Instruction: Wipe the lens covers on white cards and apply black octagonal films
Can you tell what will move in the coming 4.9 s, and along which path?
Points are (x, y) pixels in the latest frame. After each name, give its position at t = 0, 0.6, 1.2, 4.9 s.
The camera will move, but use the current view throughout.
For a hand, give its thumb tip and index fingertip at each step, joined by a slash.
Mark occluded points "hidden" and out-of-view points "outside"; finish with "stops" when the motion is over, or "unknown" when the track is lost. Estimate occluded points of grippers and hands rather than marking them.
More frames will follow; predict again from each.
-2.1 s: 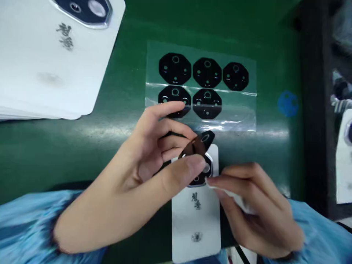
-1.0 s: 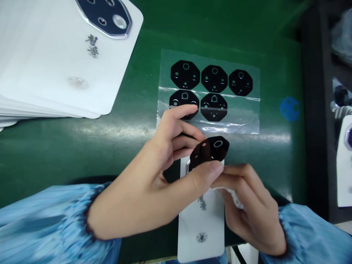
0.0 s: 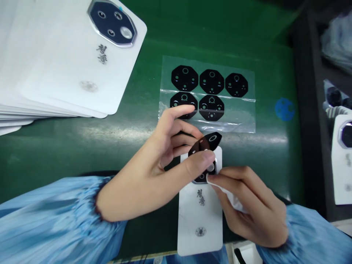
black octagonal film: (205, 144) (205, 144) (206, 144) (172, 98)
left hand: (211, 151)/(197, 111) (211, 155)/(196, 113) (214, 156)/(196, 111) (195, 101)/(191, 72)
right hand: (224, 183)/(209, 180) (219, 205)/(202, 183) (221, 207)/(201, 185) unknown

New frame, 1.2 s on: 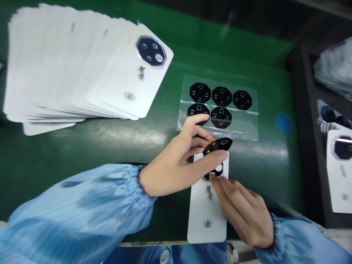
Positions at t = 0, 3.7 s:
black octagonal film: (218, 146) (192, 108)
left hand: (226, 155)/(210, 120) (211, 112)/(208, 90)

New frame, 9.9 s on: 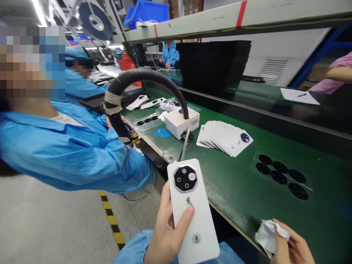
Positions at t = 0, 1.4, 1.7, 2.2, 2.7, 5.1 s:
white card with lens cover: (193, 210) (221, 219) (221, 216) (220, 216) (228, 224) (219, 228)
white wiping cloth: (269, 236) (269, 237) (270, 236) (270, 235) (271, 236) (246, 238)
left hand: (191, 201)/(178, 179) (222, 209)/(200, 179) (222, 208)/(199, 176) (220, 210)/(200, 177) (224, 205)/(207, 178) (214, 214)/(209, 185)
right hand: (277, 228)/(279, 223) (275, 229)/(275, 224) (275, 228)/(277, 223) (275, 227)/(276, 222) (269, 220)/(272, 229) (248, 240)/(234, 243)

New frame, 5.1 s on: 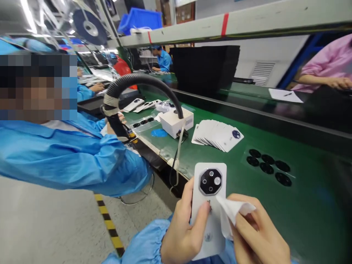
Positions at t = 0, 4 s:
white card with lens cover: (210, 208) (229, 226)
white wiping cloth: (231, 213) (257, 228)
left hand: (204, 197)/(201, 174) (222, 212)/(212, 184)
right hand: (233, 214)/(222, 218) (268, 244)/(240, 226)

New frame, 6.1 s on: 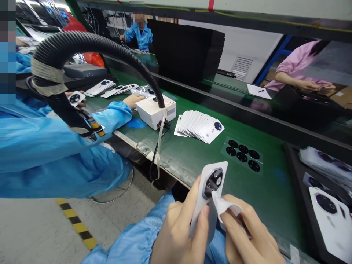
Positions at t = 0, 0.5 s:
right hand: (237, 224)/(218, 213) (224, 223)/(216, 218)

